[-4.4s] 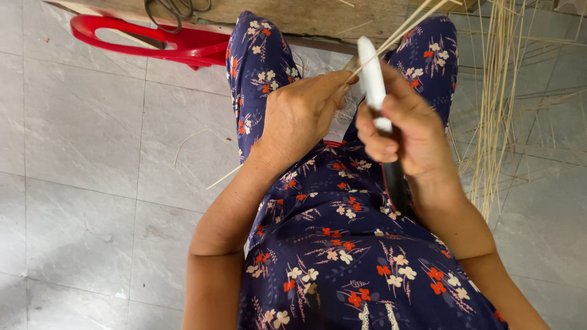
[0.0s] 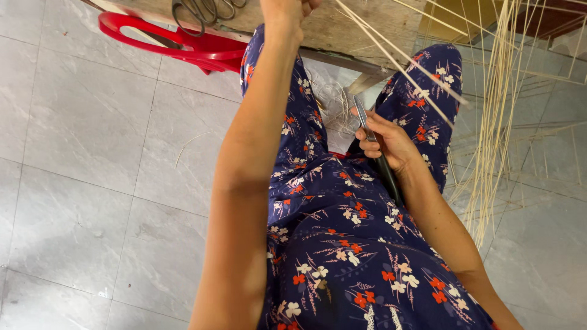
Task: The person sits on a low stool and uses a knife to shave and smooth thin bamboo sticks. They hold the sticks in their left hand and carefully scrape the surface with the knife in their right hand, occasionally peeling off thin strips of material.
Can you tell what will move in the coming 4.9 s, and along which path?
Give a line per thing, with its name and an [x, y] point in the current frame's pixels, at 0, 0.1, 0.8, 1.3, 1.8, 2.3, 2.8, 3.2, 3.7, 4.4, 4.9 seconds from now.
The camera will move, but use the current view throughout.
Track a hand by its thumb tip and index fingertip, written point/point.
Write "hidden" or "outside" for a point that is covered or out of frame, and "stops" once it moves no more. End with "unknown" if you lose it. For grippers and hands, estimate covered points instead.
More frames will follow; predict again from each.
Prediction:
black-handled knife: [377, 151] [378, 151] [399, 141] [418, 136] [408, 160] [391, 156] [372, 153] [379, 153] [392, 144] [391, 143] [397, 140]
thin bamboo stick: [353, 16] [342, 16] [368, 63] [403, 84] [375, 115] [360, 141] [366, 134] [360, 145] [359, 149] [362, 148] [349, 154]
thin bamboo stick: [376, 35] [370, 34] [327, 61] stops
left hand: outside outside [357, 62]/[359, 62] [353, 131]/[358, 121] [356, 131]/[362, 127] [367, 143]/[365, 133] [349, 150]/[349, 144] [347, 158]/[350, 152] [335, 169]/[339, 158] [339, 169]/[343, 161] [323, 179]/[328, 163]
right hand: [368, 120]/[354, 111] [369, 121]/[354, 112] [398, 114]/[398, 80] [422, 111]/[415, 75] [404, 130]/[394, 97] [382, 156]/[379, 126] [366, 160]/[364, 131] [369, 161]/[366, 135] [384, 153]/[384, 129] [387, 147]/[385, 125] [390, 150]/[390, 124]

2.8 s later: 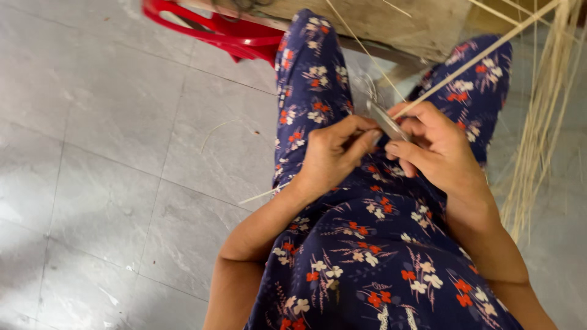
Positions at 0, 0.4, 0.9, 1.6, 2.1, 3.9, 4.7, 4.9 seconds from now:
black-handled knife: [399, 138] [407, 137] [422, 128] [421, 128] [428, 124] [417, 128] [397, 124] [416, 113]
thin bamboo stick: [394, 117] [387, 129] [386, 132] [389, 132] [375, 138] hidden [421, 89] [426, 84]
left hand: [374, 134]/[375, 128] [373, 141]/[375, 136] [359, 153]/[363, 141] [363, 153]/[368, 144] [346, 162]/[352, 146] unknown
right hand: [393, 145]/[392, 114] [395, 145]/[395, 118] [413, 138]/[415, 112] [417, 131]/[416, 108] [420, 134]/[421, 107] [412, 128]/[395, 95] [396, 124]/[383, 89] [414, 114]/[399, 85]

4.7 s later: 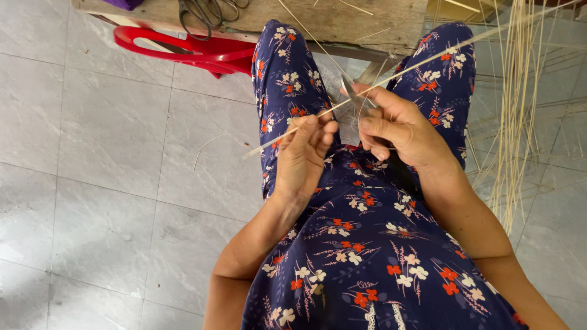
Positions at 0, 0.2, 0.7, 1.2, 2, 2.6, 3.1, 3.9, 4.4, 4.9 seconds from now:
black-handled knife: [367, 119] [383, 106] [366, 122] [368, 123] [383, 111] [368, 123] [390, 100] [396, 98] [379, 105] [378, 109]
thin bamboo stick: [385, 82] [387, 77] [346, 115] [337, 126] [343, 126] [348, 122] [332, 129] [332, 128] [337, 128] [338, 129]
left hand: [311, 121]/[319, 119] [334, 143]/[346, 134] [331, 131]/[337, 124] [318, 147]/[323, 138] [321, 147]/[326, 138] [334, 141]/[342, 130] [304, 151]/[311, 138] [300, 153]/[307, 143] [326, 144]/[334, 138] [322, 149]/[328, 139]
right hand: [365, 119]/[350, 87] [381, 107]/[363, 81] [366, 130]/[354, 99] [363, 126]/[355, 104] [380, 118]/[373, 100] [365, 130]/[355, 109] [385, 110]/[379, 91] [392, 105]/[384, 87] [376, 113]/[366, 94] [378, 113]/[367, 92]

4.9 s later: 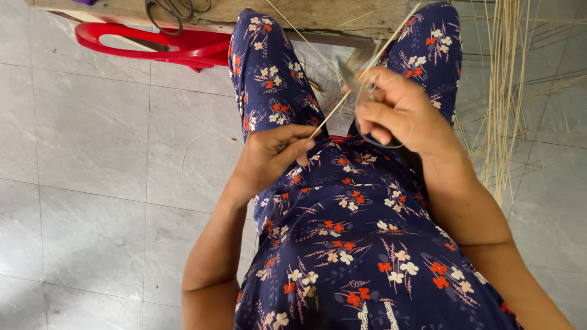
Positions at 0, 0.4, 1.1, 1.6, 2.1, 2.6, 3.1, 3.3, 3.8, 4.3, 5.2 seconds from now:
black-handled knife: [364, 99] [382, 81] [387, 100] [353, 111] [378, 108] [372, 113] [472, 68] [464, 76] [428, 99] [378, 131] [366, 138]
thin bamboo stick: [324, 122] [323, 123] [280, 116] [320, 95] [309, 94] [315, 101] [361, 49] [445, 29] [281, 131] [274, 127] [271, 138]
left hand: [309, 143]/[315, 132] [304, 147]/[310, 138] [279, 129]/[287, 123] [310, 108]/[321, 101] [299, 103]/[306, 93] [304, 108]/[309, 99] [199, 97]/[200, 95] [183, 93]/[185, 85] [336, 102]/[339, 82] [333, 98]/[335, 75] [341, 102]/[337, 83]
right hand: [364, 103]/[352, 82] [378, 87]/[368, 70] [375, 82]/[369, 38] [351, 110]/[333, 69] [377, 85]/[359, 56] [371, 88]/[355, 58] [492, 42]/[490, 22] [476, 45]/[463, 29] [314, 141]/[312, 147] [391, 120]/[359, 74] [374, 126]/[351, 81]

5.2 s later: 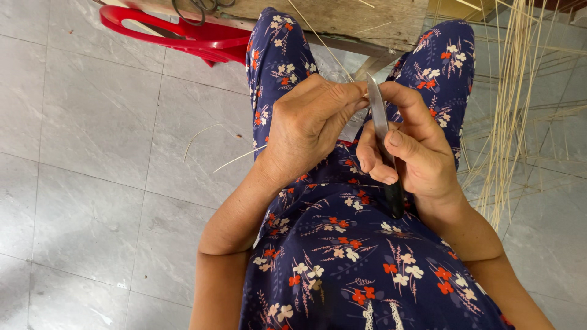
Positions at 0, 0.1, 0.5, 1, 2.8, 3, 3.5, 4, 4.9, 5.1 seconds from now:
black-handled knife: [385, 142] [385, 142] [384, 140] [411, 111] [414, 78] [420, 83] [417, 101] [472, 97] [527, 166] [531, 166]
thin bamboo stick: [293, 133] [294, 133] [293, 130] [287, 120] [412, 81] [420, 83] [395, 97] [444, 91] hidden hidden
thin bamboo stick: [320, 39] [320, 39] [320, 39] [320, 39] [320, 39] [320, 39] [320, 39] [320, 39] [359, 57] [324, 63]
left hand: [365, 104]/[364, 85] [365, 104]/[365, 85] [362, 100]/[362, 83] [366, 107]/[382, 87] unknown
right hand: [395, 130]/[376, 86] [394, 131]/[375, 86] [393, 130]/[375, 86] [391, 105]/[395, 101] [401, 52]/[390, 46] [411, 55]/[401, 48] [394, 85]/[387, 85] [448, 75]/[448, 74] [518, 153]/[522, 152] [533, 132]/[533, 128]

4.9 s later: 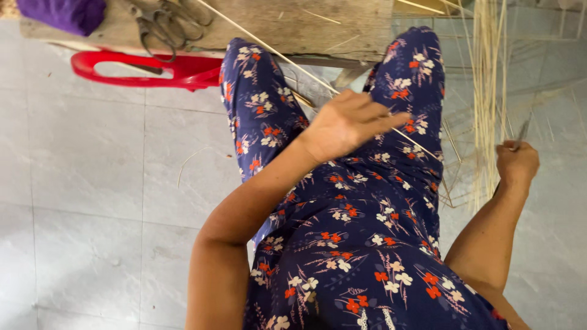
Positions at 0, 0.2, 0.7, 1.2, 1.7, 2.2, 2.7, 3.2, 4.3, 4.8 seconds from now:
black-handled knife: [512, 156] [513, 157] [414, 145] [384, 154] [385, 156] [376, 146] [360, 116] [392, 135] [372, 165] [371, 165]
thin bamboo stick: [321, 82] [278, 99] [296, 162] [265, 166] [267, 163] [235, 159] [247, 164] [256, 154] [258, 164] [256, 164]
left hand: [374, 126]/[405, 114] [400, 136]/[423, 116] [346, 120]/[364, 103] [345, 119]/[352, 102] [341, 120]/[348, 105] [340, 115]/[344, 101] [348, 111]/[344, 98] [344, 105]/[348, 93] [343, 117]/[346, 105] [344, 115]/[345, 104]
right hand: [502, 144]/[506, 142] [511, 125]/[511, 120] [427, 129]/[410, 77] [385, 142]/[365, 91] [385, 147]/[366, 96] [367, 151]/[366, 106] [356, 124]/[363, 94] [401, 105]/[389, 62] [386, 138]/[363, 101] [385, 138]/[364, 101]

